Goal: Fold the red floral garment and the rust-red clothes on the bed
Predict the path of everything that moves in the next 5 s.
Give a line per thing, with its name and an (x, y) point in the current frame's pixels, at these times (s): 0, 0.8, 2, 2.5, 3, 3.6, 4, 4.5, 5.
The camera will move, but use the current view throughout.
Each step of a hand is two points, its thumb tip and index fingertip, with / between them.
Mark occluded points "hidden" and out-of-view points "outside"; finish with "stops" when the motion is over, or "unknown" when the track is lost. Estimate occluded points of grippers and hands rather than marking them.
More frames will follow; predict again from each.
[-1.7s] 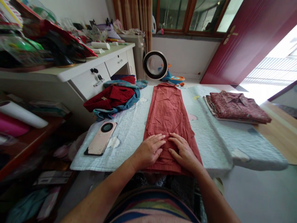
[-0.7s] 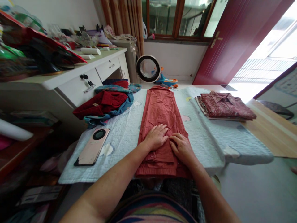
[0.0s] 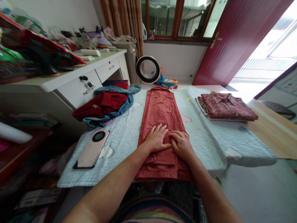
left hand: (171, 146)/(169, 130) (171, 147)/(167, 128) (172, 147)/(167, 129) (172, 147)/(167, 129) (171, 144)/(162, 125) (157, 121)/(157, 123) (158, 122)/(155, 116) (153, 122)/(155, 116) (158, 122)/(160, 118)
right hand: (172, 139)/(168, 136) (172, 136)/(171, 128) (173, 127)/(173, 119) (172, 124)/(172, 115) (168, 123)/(166, 118) (164, 124)/(165, 118) stops

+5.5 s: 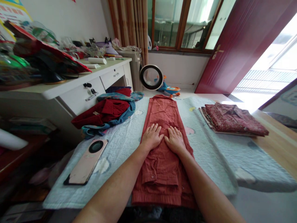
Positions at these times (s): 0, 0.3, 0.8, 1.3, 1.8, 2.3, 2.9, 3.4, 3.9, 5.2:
right hand: (166, 136)/(168, 129) (167, 136)/(168, 129) (165, 129)/(165, 123) unknown

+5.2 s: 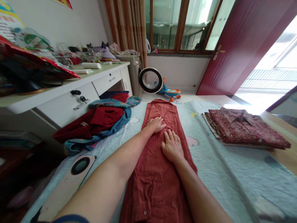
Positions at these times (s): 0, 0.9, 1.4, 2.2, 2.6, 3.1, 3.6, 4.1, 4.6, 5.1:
rust-red shirt: (160, 152) (160, 147) (160, 146) (161, 146) (161, 147) (160, 147) (160, 149) (161, 154) (162, 157) (162, 157)
left hand: (166, 125)/(163, 120) (158, 113)/(158, 111) (157, 111)/(158, 111) (157, 114)/(158, 112) (162, 116)/(157, 110) (162, 117)/(162, 117) (164, 124)/(163, 119) (158, 159)/(157, 146) (158, 166)/(156, 151) (159, 172)/(152, 150)
right hand: (163, 142)/(165, 132) (163, 142)/(165, 132) (172, 139)/(172, 131) (175, 138)/(172, 135) (173, 140)/(173, 137) (165, 138)/(167, 132) (164, 140)/(168, 132) (165, 141)/(168, 132) (160, 142)/(162, 133) (157, 148)/(161, 136)

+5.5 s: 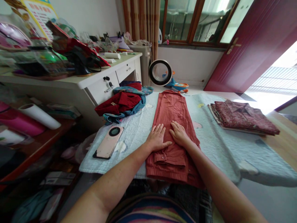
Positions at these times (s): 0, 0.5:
right hand: (171, 130)/(170, 123) (172, 138)/(171, 131)

